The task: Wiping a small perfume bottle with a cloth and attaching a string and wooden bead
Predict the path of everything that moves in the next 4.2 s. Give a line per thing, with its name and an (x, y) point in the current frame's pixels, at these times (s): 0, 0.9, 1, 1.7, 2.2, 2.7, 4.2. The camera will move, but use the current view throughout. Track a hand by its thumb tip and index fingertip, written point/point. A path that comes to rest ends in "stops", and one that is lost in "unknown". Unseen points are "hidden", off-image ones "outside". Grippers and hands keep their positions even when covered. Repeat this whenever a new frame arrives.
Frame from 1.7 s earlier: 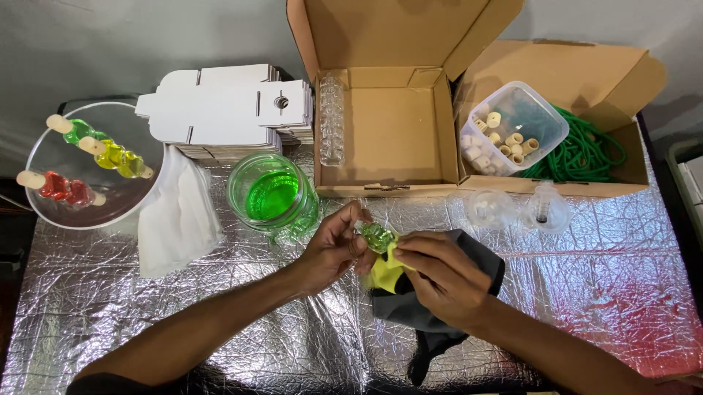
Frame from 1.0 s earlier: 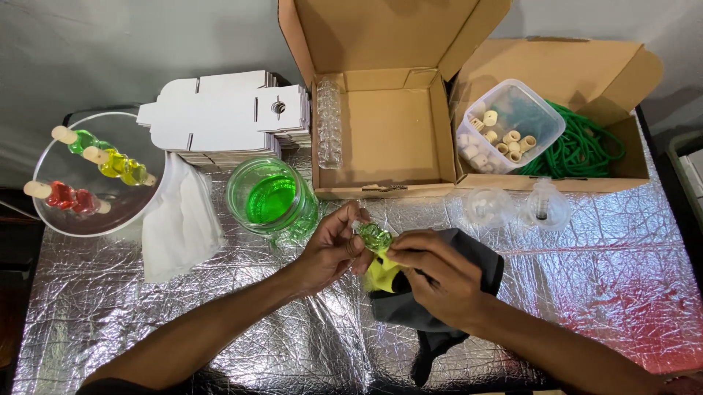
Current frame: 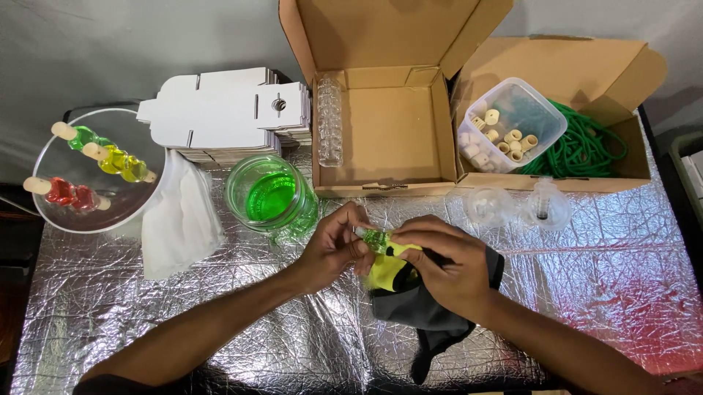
left hand: (371, 243)/(366, 233) (373, 240)/(376, 231) (373, 241)/(376, 232) (379, 248)/(378, 245) (375, 242)/(376, 238) (374, 241)/(371, 236) (381, 250)/(379, 238)
right hand: (394, 246)/(395, 236) (401, 264)/(382, 262) (392, 249)/(388, 245) (400, 241)/(399, 231) (389, 255)/(378, 257) (404, 227)/(392, 223) (382, 256)/(376, 242)

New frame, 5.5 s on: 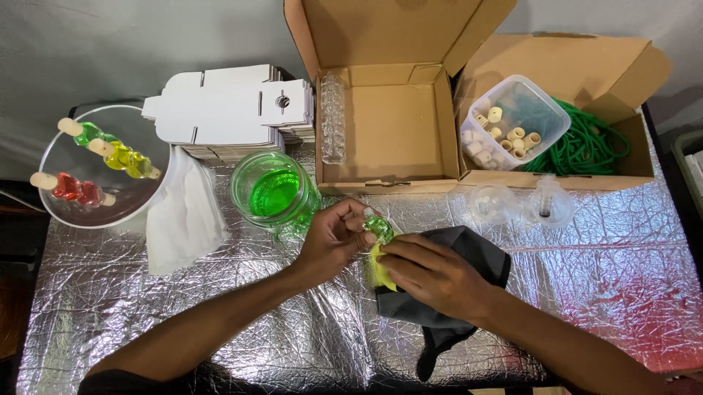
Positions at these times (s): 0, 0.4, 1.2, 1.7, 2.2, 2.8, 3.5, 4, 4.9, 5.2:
small glass bottle of green perfume: (378, 226) (381, 229) (375, 224) (379, 236) (380, 236) (379, 235) (380, 244) (380, 236) (375, 230) (373, 223)
left hand: (376, 235)/(368, 223) (378, 236)/(372, 225) (377, 236)/(368, 227) (387, 251)/(379, 235) (387, 249)/(382, 234) (386, 248)/(383, 233) (388, 250)/(385, 235) (380, 246)/(381, 235) (382, 242)/(376, 231) (373, 232)/(353, 228)
right hand: (384, 263)/(379, 262) (400, 252)/(391, 256) (391, 248)/(384, 238) (392, 244)/(386, 242) (402, 242)/(392, 248) (399, 254)/(383, 249) (404, 237)/(391, 239) (398, 253)/(381, 251) (384, 260)/(381, 251) (385, 263)/(377, 255)

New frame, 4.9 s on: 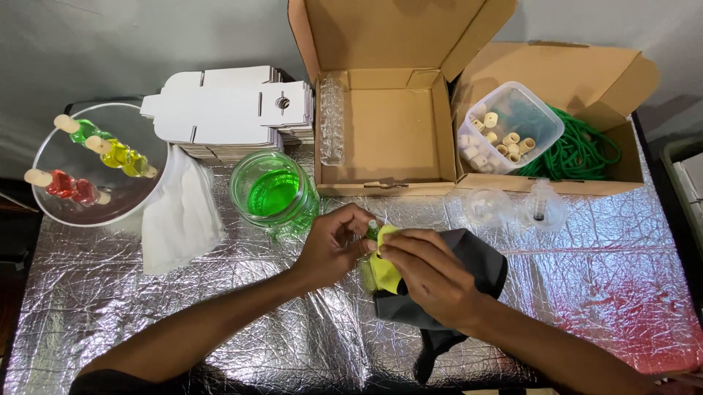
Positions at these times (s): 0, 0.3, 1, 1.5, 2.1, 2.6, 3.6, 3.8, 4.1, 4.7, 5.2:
left hand: (380, 243)/(374, 232) (372, 233)/(351, 229) (381, 247)/(384, 217) (378, 238)/(383, 211) (376, 241)/(389, 217) (383, 242)/(383, 230) (377, 239)/(388, 220) (379, 240)/(391, 221) (382, 245)/(394, 230) (381, 245)/(393, 217) (379, 232)/(392, 204)
right hand: (383, 261)/(381, 251) (384, 264)/(376, 255) (395, 235)/(400, 223) (411, 222)/(405, 210) (389, 254)/(383, 243) (400, 234)/(395, 227) (390, 255)/(390, 248) (402, 237)/(399, 231) (390, 252)/(390, 241) (406, 223)/(402, 215) (395, 236)/(394, 227)

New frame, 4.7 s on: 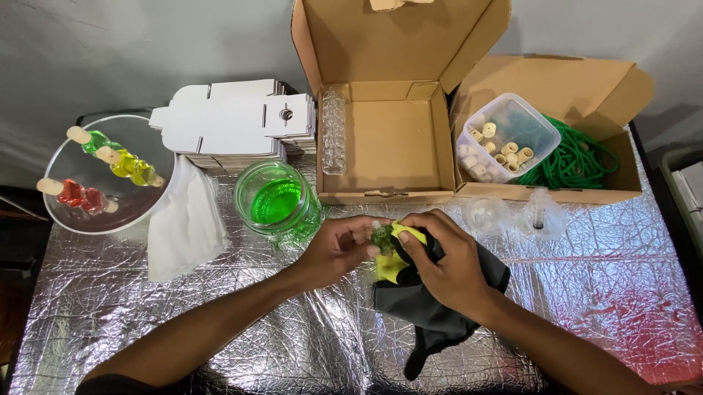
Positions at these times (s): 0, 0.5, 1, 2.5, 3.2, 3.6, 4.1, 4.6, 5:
small glass bottle of green perfume: (382, 237) (379, 237) (378, 242) (380, 257) (381, 262) (377, 261) (380, 256) (376, 246) (376, 249)
yellow and dark gray cloth: (431, 292) (425, 294) (427, 293) (429, 295) (433, 292) (429, 291) (430, 290) (429, 289) (416, 297)
left hand: (381, 252)/(393, 226) (379, 239)/(392, 212) (385, 261)/(389, 227) (382, 276)/(387, 240) (380, 278)/(388, 247) (380, 276)/(388, 245) (380, 273)/(385, 242) (377, 260)/(385, 227) (378, 265)/(378, 236)
right hand: (405, 230)/(402, 223) (395, 244)/(394, 235) (389, 247)/(390, 235) (395, 262)/(397, 258) (393, 271)/(396, 262) (386, 277)/(386, 271) (396, 276)/(394, 269) (404, 249)/(402, 246) (400, 241)/(388, 237)

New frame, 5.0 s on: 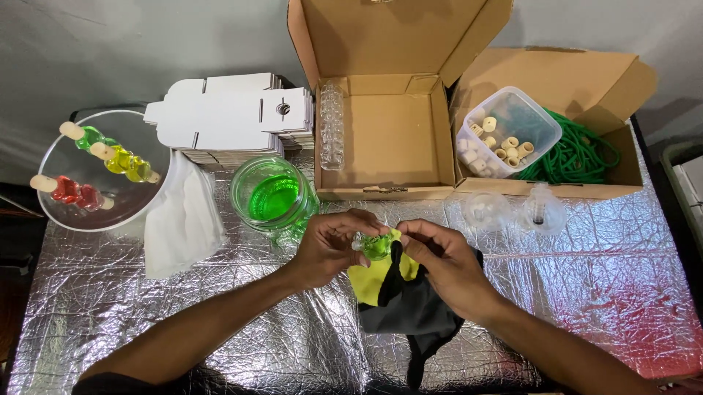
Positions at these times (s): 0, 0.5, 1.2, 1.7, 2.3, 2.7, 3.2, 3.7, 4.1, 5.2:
small glass bottle of green perfume: (375, 246) (373, 249) (380, 254) (375, 234) (376, 244) (377, 256) (378, 242) (377, 240) (378, 233) (367, 211)
yellow and dark gray cloth: (415, 294) (416, 292) (421, 293) (413, 297) (413, 292) (414, 290) (419, 296) (452, 302) (569, 319) (614, 323)
left hand: (377, 262)/(377, 233) (378, 266)/(373, 240) (377, 273)/(382, 240) (372, 247)/(375, 217) (379, 266)/(375, 231) (382, 276)/(378, 242) (375, 256)/(378, 224) (354, 255)/(387, 222) (374, 245)/(382, 215) (358, 225)/(369, 207)
right hand: (399, 238)/(387, 234) (379, 270)/(387, 235) (392, 263)/(395, 261) (394, 273)/(376, 266) (391, 266)/(395, 224) (388, 269)/(399, 236) (391, 268)/(395, 262) (419, 338)/(391, 301) (551, 354)/(525, 295) (270, 151)/(261, 101)

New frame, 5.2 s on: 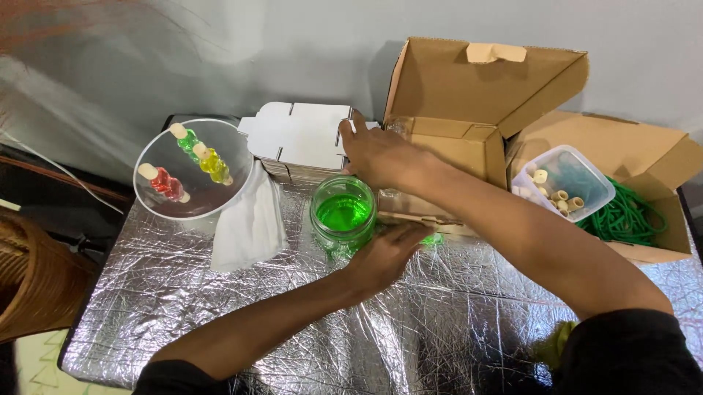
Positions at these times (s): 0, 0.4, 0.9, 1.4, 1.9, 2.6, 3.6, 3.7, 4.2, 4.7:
small glass bottle of green perfume: (429, 238) (429, 239) (434, 240) (434, 242) (459, 256) (500, 255) stops
left hand: (420, 249)/(431, 235) (419, 247)/(429, 237) (425, 249)/(433, 236) (426, 251)/(433, 233) (453, 268)/(455, 246) (480, 282)/(490, 256) (516, 326)/(516, 322) (503, 328)/(512, 324) (441, 317)/(481, 304) (439, 312)/(474, 308)
right hand: (347, 172)/(346, 128) (357, 157)/(352, 122) (358, 156)/(355, 127) (604, 199)/(596, 197) (611, 188)/(595, 189) (584, 189)/(565, 175) (540, 335)/(517, 323) (553, 350)/(519, 322) (664, 205)/(641, 211) (660, 197)/(669, 214)

